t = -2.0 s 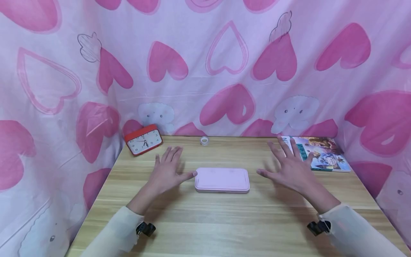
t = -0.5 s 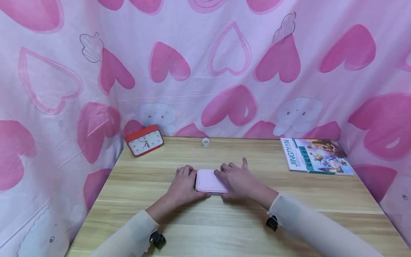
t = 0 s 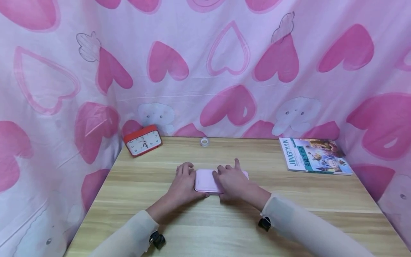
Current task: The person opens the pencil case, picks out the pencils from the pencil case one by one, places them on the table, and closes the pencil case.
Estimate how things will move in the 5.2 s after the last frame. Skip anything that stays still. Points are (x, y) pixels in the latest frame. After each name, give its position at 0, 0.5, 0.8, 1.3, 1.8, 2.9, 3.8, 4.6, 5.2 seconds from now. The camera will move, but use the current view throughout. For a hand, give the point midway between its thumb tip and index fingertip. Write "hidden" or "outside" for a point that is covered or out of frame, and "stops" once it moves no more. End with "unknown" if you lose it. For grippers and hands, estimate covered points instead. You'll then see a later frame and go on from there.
left hand: (203, 186) (204, 186) (204, 186) (203, 186) (203, 186) (203, 184) (204, 185) (203, 179) (206, 176)
right hand: (218, 186) (218, 186) (220, 187) (219, 185) (219, 186) (221, 168) (230, 167) (233, 179) (231, 180)

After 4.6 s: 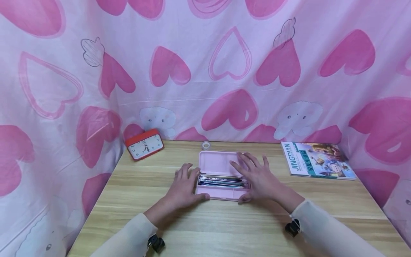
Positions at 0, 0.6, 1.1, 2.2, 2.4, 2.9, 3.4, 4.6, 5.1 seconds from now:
thin teal pencil: hidden hidden hidden hidden hidden hidden hidden (239, 170) (260, 170)
right hand: (235, 183) (233, 184) (232, 186) (226, 186) (226, 185) (226, 185) (226, 186) (242, 175) (263, 174)

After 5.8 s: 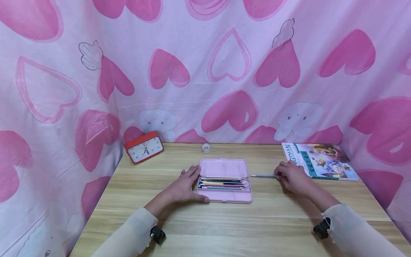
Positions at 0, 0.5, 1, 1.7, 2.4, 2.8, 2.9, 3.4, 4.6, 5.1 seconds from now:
right hand: (278, 179) (278, 180) (277, 180) (266, 175) (240, 179) (231, 184) (230, 184) (230, 185) (230, 182) (234, 179)

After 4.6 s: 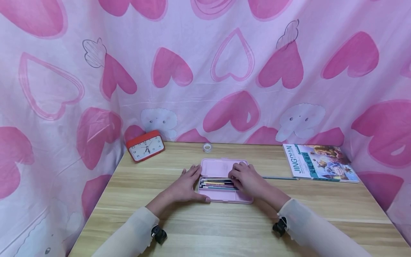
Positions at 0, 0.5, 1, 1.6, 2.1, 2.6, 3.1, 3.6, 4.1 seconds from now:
thin cream pencil: hidden (228, 176) (237, 173) (249, 171) (259, 171) (268, 174) (274, 176) stops
right hand: (232, 182) (235, 179) (243, 176) (256, 174) (266, 174) (276, 177) (280, 180) stops

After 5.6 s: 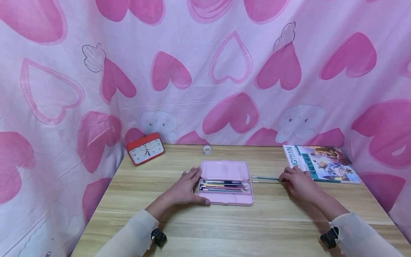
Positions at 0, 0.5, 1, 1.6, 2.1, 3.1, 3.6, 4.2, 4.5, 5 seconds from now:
right hand: (284, 185) (275, 180) (253, 181) (239, 186) (236, 187) (234, 189) (233, 188) (233, 187) (233, 186) (237, 182)

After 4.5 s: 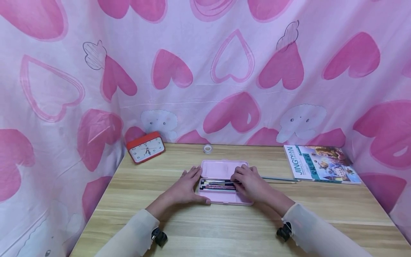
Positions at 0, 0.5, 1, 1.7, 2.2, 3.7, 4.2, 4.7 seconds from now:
thin cream pencil: (277, 181) (277, 181) (277, 181) hidden hidden (279, 194) (280, 203) (278, 201)
thin dark blue pencil: (225, 180) (231, 178) (243, 177) (256, 177) (266, 181) (276, 183) stops
right hand: (234, 185) (238, 182) (247, 180) (260, 180) (271, 184) (286, 186) (285, 187) (278, 198)

